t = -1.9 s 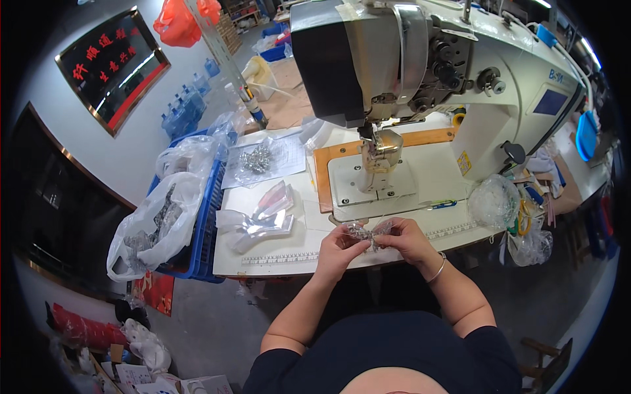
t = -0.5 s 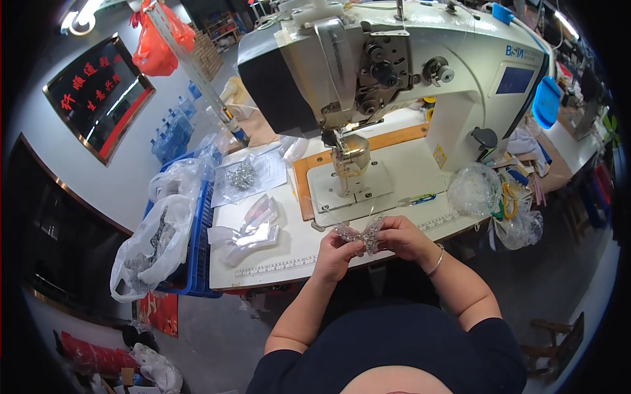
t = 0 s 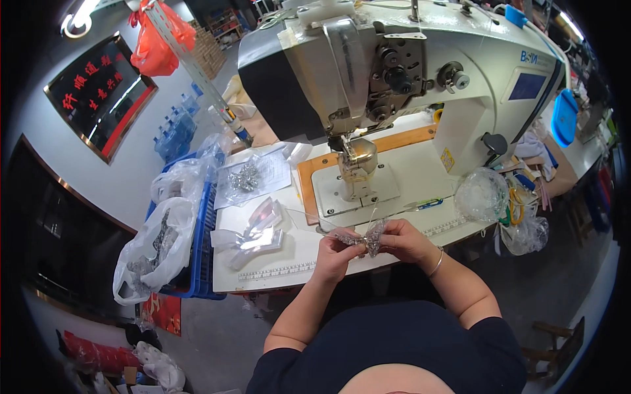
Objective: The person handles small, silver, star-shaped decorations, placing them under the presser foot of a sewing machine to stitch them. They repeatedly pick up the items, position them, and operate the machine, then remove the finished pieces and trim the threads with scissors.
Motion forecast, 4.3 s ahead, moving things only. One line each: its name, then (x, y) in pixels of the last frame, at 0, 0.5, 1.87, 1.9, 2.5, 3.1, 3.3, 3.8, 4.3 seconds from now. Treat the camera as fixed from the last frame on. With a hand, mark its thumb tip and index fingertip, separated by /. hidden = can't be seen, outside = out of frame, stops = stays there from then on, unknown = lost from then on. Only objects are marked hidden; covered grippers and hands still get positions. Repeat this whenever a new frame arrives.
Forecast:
silver rhinestone decoration on clear plastic strap: (363, 239) (362, 241) (371, 247) (371, 247) (368, 242) (364, 228) (355, 222) (351, 223) (352, 190)
left hand: (361, 248)/(355, 237) (361, 250)/(355, 240) (357, 262)/(359, 260) (357, 263)/(359, 260) (357, 256)/(361, 252) (347, 235)/(367, 216) (364, 236)/(359, 212) (360, 234)/(351, 217) (350, 198)/(348, 192)
right hand: (379, 238)/(371, 236) (372, 247)/(368, 239) (400, 233)/(376, 237) (403, 231)/(376, 236) (372, 245)/(374, 239) (374, 218)/(378, 216) (366, 215)/(372, 213) (358, 222)/(363, 216) (365, 190)/(362, 188)

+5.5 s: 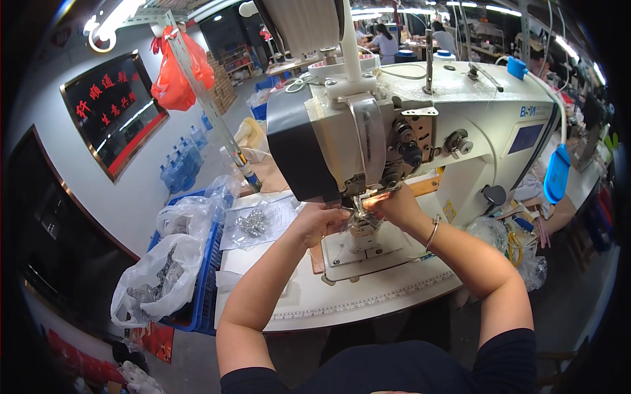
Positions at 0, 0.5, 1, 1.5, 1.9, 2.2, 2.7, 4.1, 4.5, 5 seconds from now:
silver rhinestone decoration on clear plastic strap: (359, 214) (356, 214) (358, 213) (358, 213) (363, 267) (365, 285) (346, 283) (347, 286) (359, 315) (352, 300)
left hand: (348, 213)/(343, 206) (346, 212)/(343, 205) (345, 209)/(344, 205) (344, 210)/(343, 207) (348, 274)/(353, 260) (352, 284)/(357, 259) (349, 295)/(350, 289) (336, 299)/(344, 299) (337, 311)/(348, 306) (336, 302)/(333, 291)
right hand: (367, 203)/(374, 205) (366, 205)/(366, 198) (365, 203)/(366, 198) (366, 203)/(366, 198) (391, 265)/(383, 251) (374, 290)/(367, 281) (360, 295)/(358, 286) (368, 285)/(351, 286) (380, 321)/(363, 313) (424, 259)/(381, 267)

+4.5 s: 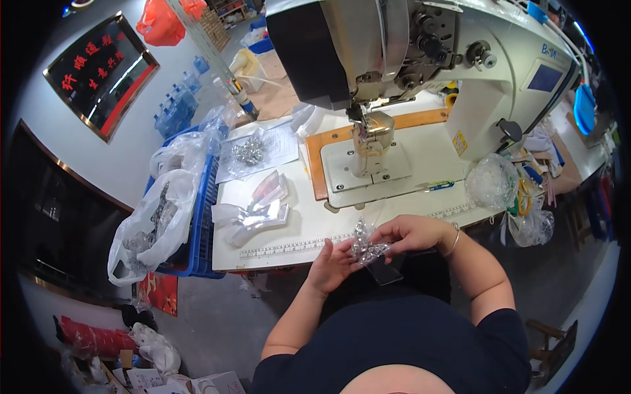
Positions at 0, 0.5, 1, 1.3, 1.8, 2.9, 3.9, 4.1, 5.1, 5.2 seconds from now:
silver rhinestone decoration on clear plastic strap: (366, 246) (357, 230) (362, 229) (356, 229) (365, 233) (354, 219) (364, 223) (352, 215) (358, 222) (355, 220)
left hand: (341, 242)/(353, 236) (341, 231)/(336, 219) (354, 235)/(342, 217) (353, 237)/(339, 214) (352, 232)/(356, 215) (344, 222)/(338, 205) (354, 225)/(342, 208) (347, 219)/(336, 200) (358, 229)/(349, 210) (354, 228)/(347, 211)
right hand: (388, 254)/(370, 244) (438, 186)/(390, 192) (393, 216)/(386, 209) (395, 205)/(394, 196) (366, 232)/(369, 220) (393, 207)/(402, 203) (378, 229)/(379, 221) (399, 215)/(406, 195) (372, 231)/(375, 222) (375, 216)/(380, 206)

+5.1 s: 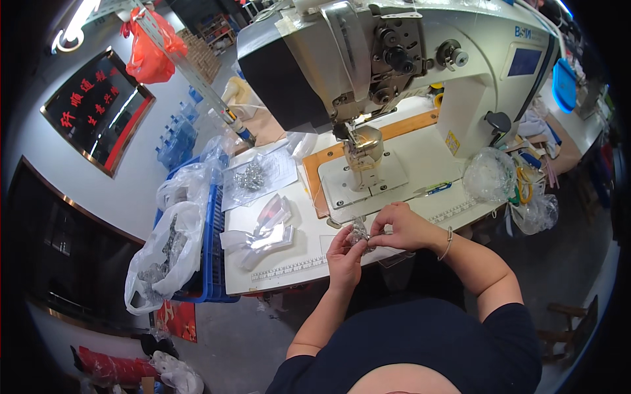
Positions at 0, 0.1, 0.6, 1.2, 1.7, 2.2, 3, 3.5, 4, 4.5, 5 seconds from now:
silver rhinestone decoration on clear plastic strap: (361, 234) (357, 234) (353, 218) (361, 224) (375, 238) (376, 215) (361, 153) (362, 152) (359, 150) stops
left hand: (362, 242)/(351, 224) (358, 241)/(349, 226) (357, 234)/(360, 230) (369, 242)/(374, 235) (370, 224)/(382, 212) (352, 218)/(369, 203) (350, 154)/(348, 148) (347, 147)/(344, 143) (341, 144)/(342, 139) (340, 145)/(340, 138) (338, 147)/(335, 141)
right hand: (375, 242)/(378, 233) (376, 228)/(380, 217) (376, 226)/(373, 220) (375, 225)/(379, 226) (386, 229)/(392, 224) (387, 206)/(396, 202) (372, 142)/(378, 145) (369, 136)/(374, 137) (362, 133)/(368, 132) stops

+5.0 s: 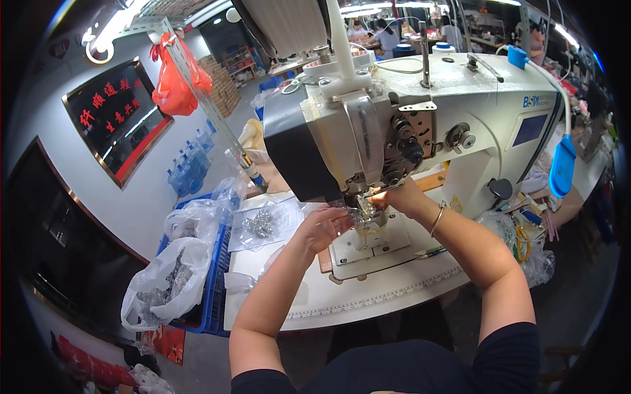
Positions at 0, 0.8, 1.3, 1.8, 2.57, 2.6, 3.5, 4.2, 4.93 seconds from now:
silver rhinestone decoration on clear plastic strap: (363, 212) (365, 211) (365, 212) (365, 278) (367, 295) stops
blue and green thread snips: (430, 253) (430, 253) (430, 253) (430, 253) (391, 290) (391, 291) (386, 292) (384, 292) (392, 287)
left hand: (346, 210)/(344, 204) (348, 209)/(351, 196) (347, 210)/(352, 201) (354, 280)/(357, 270) (352, 299)/(353, 289) (353, 299)/(353, 289) (358, 294)/(357, 284) (359, 298)/(356, 288) (362, 303)/(356, 295)
right hand: (371, 200)/(374, 197) (370, 197)/(373, 193) (370, 199)/(371, 196) (430, 252)/(429, 237) (386, 297)/(390, 283) (385, 296)/(389, 283) (381, 297)/(386, 287) (378, 297)/(384, 287) (386, 292)/(391, 282)

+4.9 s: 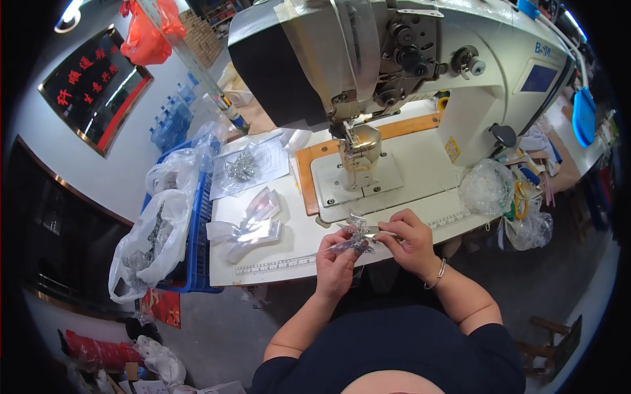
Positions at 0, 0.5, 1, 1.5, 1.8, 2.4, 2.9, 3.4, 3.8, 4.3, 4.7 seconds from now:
silver rhinestone decoration on clear plastic strap: (357, 237) (353, 235) (370, 222) (355, 248) (352, 240) (358, 244) (360, 238) (368, 235) stops
blue and green thread snips: (385, 231) (404, 210) (420, 201) (420, 201) (420, 201) (420, 201) (420, 201) (420, 201) (419, 202) (382, 236) (381, 237)
left hand: (352, 250)/(345, 241) (346, 248)/(339, 239) (362, 253)/(373, 245) (347, 251)/(349, 237) (340, 246)/(338, 232) (344, 251)/(341, 236) (363, 271)/(368, 261) (370, 244)/(365, 241) (363, 239)/(359, 239) stops
right hand: (378, 238)/(384, 227) (398, 217)/(401, 211) (376, 238)/(365, 231) (369, 243)/(370, 236) (389, 224)/(397, 215) (377, 242)/(373, 234) (379, 239)/(377, 231) (411, 216)/(413, 205) (423, 211)/(421, 201) (383, 240)/(385, 234) (385, 239)/(387, 234)

